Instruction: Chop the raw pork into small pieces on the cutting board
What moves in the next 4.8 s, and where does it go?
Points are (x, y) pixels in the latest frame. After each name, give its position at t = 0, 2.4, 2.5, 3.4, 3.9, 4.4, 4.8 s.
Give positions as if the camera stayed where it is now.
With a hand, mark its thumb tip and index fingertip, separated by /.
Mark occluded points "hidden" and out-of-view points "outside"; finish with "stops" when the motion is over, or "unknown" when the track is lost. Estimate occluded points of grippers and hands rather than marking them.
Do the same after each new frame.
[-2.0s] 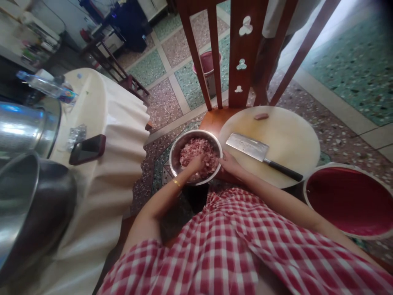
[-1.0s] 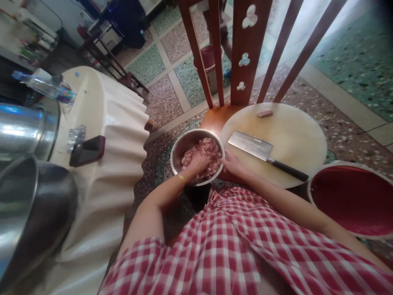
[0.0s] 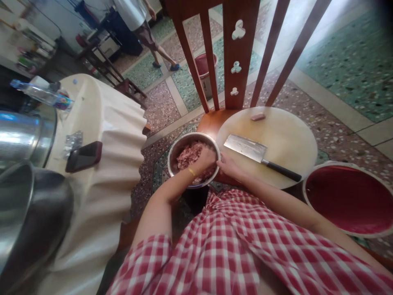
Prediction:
chopped raw pork: (192, 157) (200, 158) (200, 158) (200, 161) (197, 156) (198, 162) (192, 154)
left hand: (215, 155)/(215, 154) (204, 178)/(209, 178) (202, 170)/(207, 167) (190, 173)/(190, 158) (210, 170)/(215, 162) (191, 160)/(193, 152) (213, 156)/(214, 155)

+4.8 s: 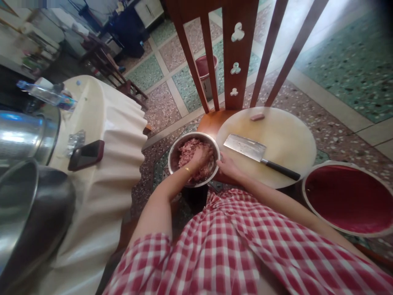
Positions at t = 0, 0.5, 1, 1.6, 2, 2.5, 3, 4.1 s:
chopped raw pork: (192, 153) (196, 160) (201, 156) (200, 160) (198, 153) (199, 156) (200, 162) (200, 157)
left hand: (212, 156)/(214, 154) (190, 167)/(186, 152) (201, 167)/(204, 164) (199, 145)/(195, 142) (211, 166)/(214, 161) (196, 172)/(202, 168) (197, 139)/(194, 144) (200, 169)/(206, 163)

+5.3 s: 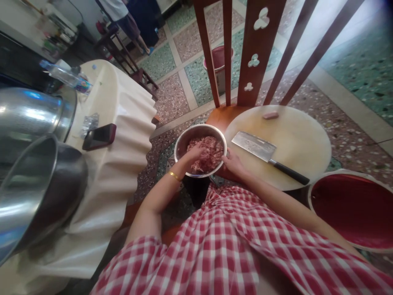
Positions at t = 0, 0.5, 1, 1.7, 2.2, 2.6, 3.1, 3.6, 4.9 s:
cleaver with black handle: (263, 150) (263, 150) (263, 150) (263, 150) (263, 150) (263, 150) (265, 150) (251, 146) (220, 151)
right hand: (222, 157)/(220, 151) (223, 158)/(220, 152) (223, 160)/(220, 153) (222, 160)/(220, 153) (222, 161)/(220, 155) (236, 162)/(234, 155) (284, 172)/(285, 165) (265, 174)/(267, 178) (236, 168)/(241, 171)

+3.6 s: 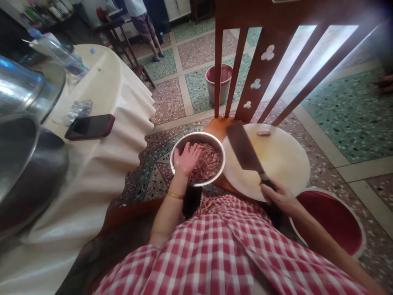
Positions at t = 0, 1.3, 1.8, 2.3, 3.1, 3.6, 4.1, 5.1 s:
chopped raw pork: (206, 161) (206, 161) (206, 161) (199, 168) (198, 171) (199, 164) (196, 168) (197, 170)
cleaver with black handle: (249, 157) (220, 159) (214, 170) (220, 164) (219, 165) (225, 164) (215, 166) (216, 170)
left hand: (177, 147)/(189, 141) (170, 151)/(186, 144) unknown
right hand: (260, 185)/(261, 189) (235, 177)/(238, 181) (233, 187)/(235, 191) (237, 185)/(236, 185) (237, 186)/(237, 187) (239, 181)/(246, 186) (235, 182)/(240, 185) (232, 187)/(235, 191)

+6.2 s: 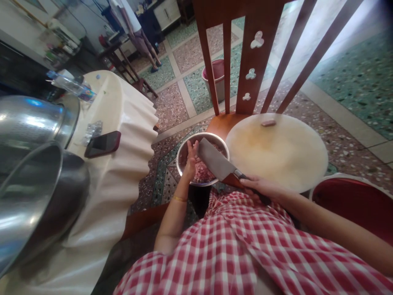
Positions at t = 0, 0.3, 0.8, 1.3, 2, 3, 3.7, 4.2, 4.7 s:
chopped raw pork: (202, 170) (204, 166) (199, 161) (205, 168) (201, 155) (201, 157) (206, 164) (210, 161) (209, 160)
cleaver with black handle: (222, 166) (226, 161) (221, 164) (224, 160) (230, 165) (231, 163) (244, 157) (265, 150) (283, 157)
left hand: (193, 156)/(188, 142) (198, 162)/(197, 147) (208, 174)/(208, 172) (200, 172)/(202, 167) (223, 170)/(221, 155) (222, 165)/(217, 150) (204, 160)/(201, 151) (208, 162)/(204, 150) (207, 152)/(204, 159)
right hand: (239, 180)/(245, 185) (241, 176)/(248, 182) (241, 180)/(246, 185) (242, 178)/(247, 183) (254, 172)/(254, 173) (260, 167)/(256, 168) (273, 169)/(274, 166) (289, 173)/(295, 166) (303, 180)/(307, 177)

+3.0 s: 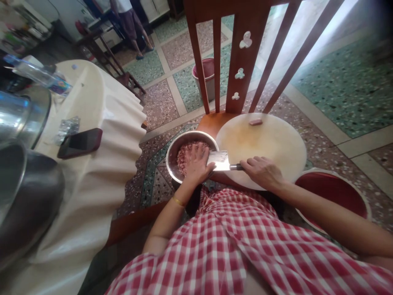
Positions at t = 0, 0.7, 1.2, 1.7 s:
chopped raw pork: (191, 156) (196, 163) (201, 160) (199, 159)
cleaver with black handle: (221, 161) (233, 156) (253, 149) (269, 154)
left hand: (212, 163)/(207, 148) (194, 159)/(191, 150) (199, 161)/(195, 149) (198, 151)/(194, 158)
right hand: (248, 165)/(245, 166) (260, 166)/(260, 163) (274, 170)/(279, 163) (286, 176)/(288, 173)

